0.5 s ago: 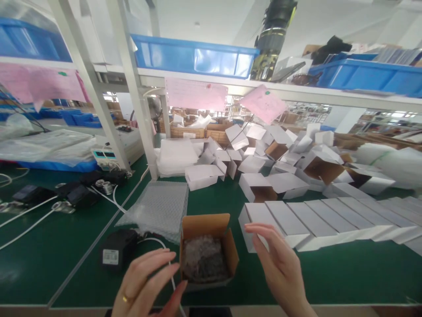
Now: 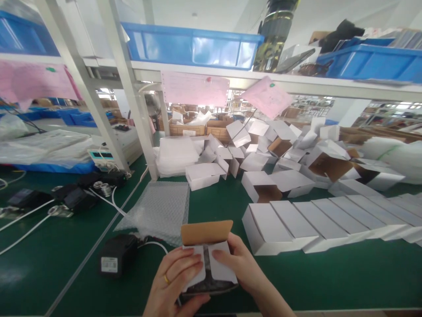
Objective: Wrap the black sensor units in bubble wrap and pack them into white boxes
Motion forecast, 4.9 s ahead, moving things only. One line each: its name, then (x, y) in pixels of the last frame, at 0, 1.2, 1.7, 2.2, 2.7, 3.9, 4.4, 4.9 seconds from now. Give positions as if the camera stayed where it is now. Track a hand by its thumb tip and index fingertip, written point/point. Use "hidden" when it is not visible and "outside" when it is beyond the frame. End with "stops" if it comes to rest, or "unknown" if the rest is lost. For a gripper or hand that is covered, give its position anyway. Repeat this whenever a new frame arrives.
white cardboard box: (208, 262) (205, 272) (204, 277) (207, 272) (236, 230) (240, 233) stops
black sensor unit with white cable: (119, 255) (119, 255) (119, 255) (119, 255) (119, 255) (178, 285) (175, 271) (176, 285)
left hand: (202, 288)/(202, 266) (196, 289)/(207, 261) (198, 302)/(206, 260) (192, 288)/(207, 264) (158, 285)/(166, 271) (179, 300)/(168, 258) (168, 289)/(160, 265) (173, 300)/(167, 266)
right hand: (211, 253)/(205, 240) (210, 298)/(196, 277) outside/(197, 273) (211, 291)/(200, 282) (234, 234)/(240, 219) (192, 303)/(191, 254) (189, 297)/(189, 265) (185, 305)/(184, 256)

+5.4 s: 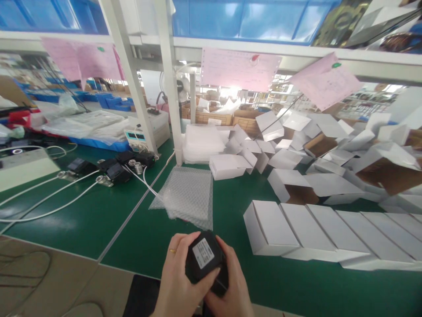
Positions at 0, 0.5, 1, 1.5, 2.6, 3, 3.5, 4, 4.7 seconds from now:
black sensor unit with white cable: (206, 258) (212, 276) (211, 279) (211, 281) (211, 279) (212, 273) (206, 255) (222, 255) (216, 253)
left hand: (209, 261)/(201, 237) (219, 313)/(209, 248) (216, 311)/(211, 252) (215, 312)/(210, 251) (215, 311)/(211, 251) (207, 296)/(207, 245) (209, 269)/(197, 240) (218, 280)/(207, 236) (191, 251)/(196, 230)
right hand: (206, 278)/(216, 240) (214, 301)/(210, 239) (216, 297)/(211, 245) (212, 298)/(212, 247) (214, 295)/(211, 245) (214, 295)/(211, 241) (204, 276)/(207, 248) (234, 275)/(215, 273) (238, 261)/(225, 269)

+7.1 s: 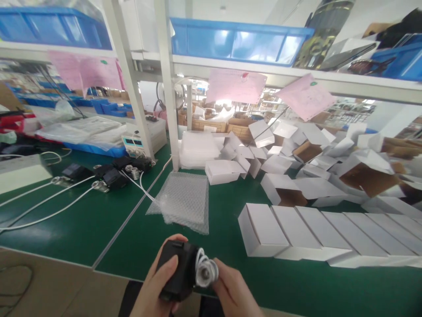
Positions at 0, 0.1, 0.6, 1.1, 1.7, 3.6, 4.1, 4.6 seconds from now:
black sensor unit with white cable: (178, 269) (176, 262) (191, 265) (227, 250) (228, 246) hidden (202, 254) (200, 251)
bubble wrap bag: (183, 201) (183, 201) (183, 201) (185, 201) (187, 227) hidden (229, 270) (222, 260)
left hand: (180, 250)/(182, 242) (175, 243)/(177, 238) (196, 253)/(191, 245) (163, 213)/(169, 210) (207, 254)/(201, 261) unknown
right hand: (207, 268)/(207, 283) (206, 281)/(199, 290) (212, 270)/(207, 262) (242, 266)/(235, 254) (241, 262)/(236, 254) unknown

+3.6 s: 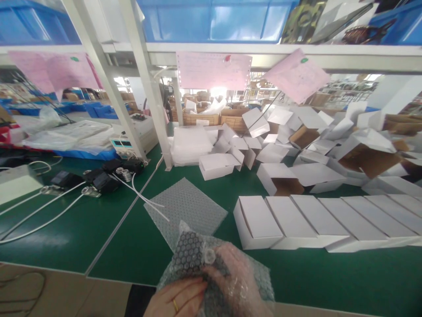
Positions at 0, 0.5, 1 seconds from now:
bubble wrap bag: hidden (219, 268) (215, 257)

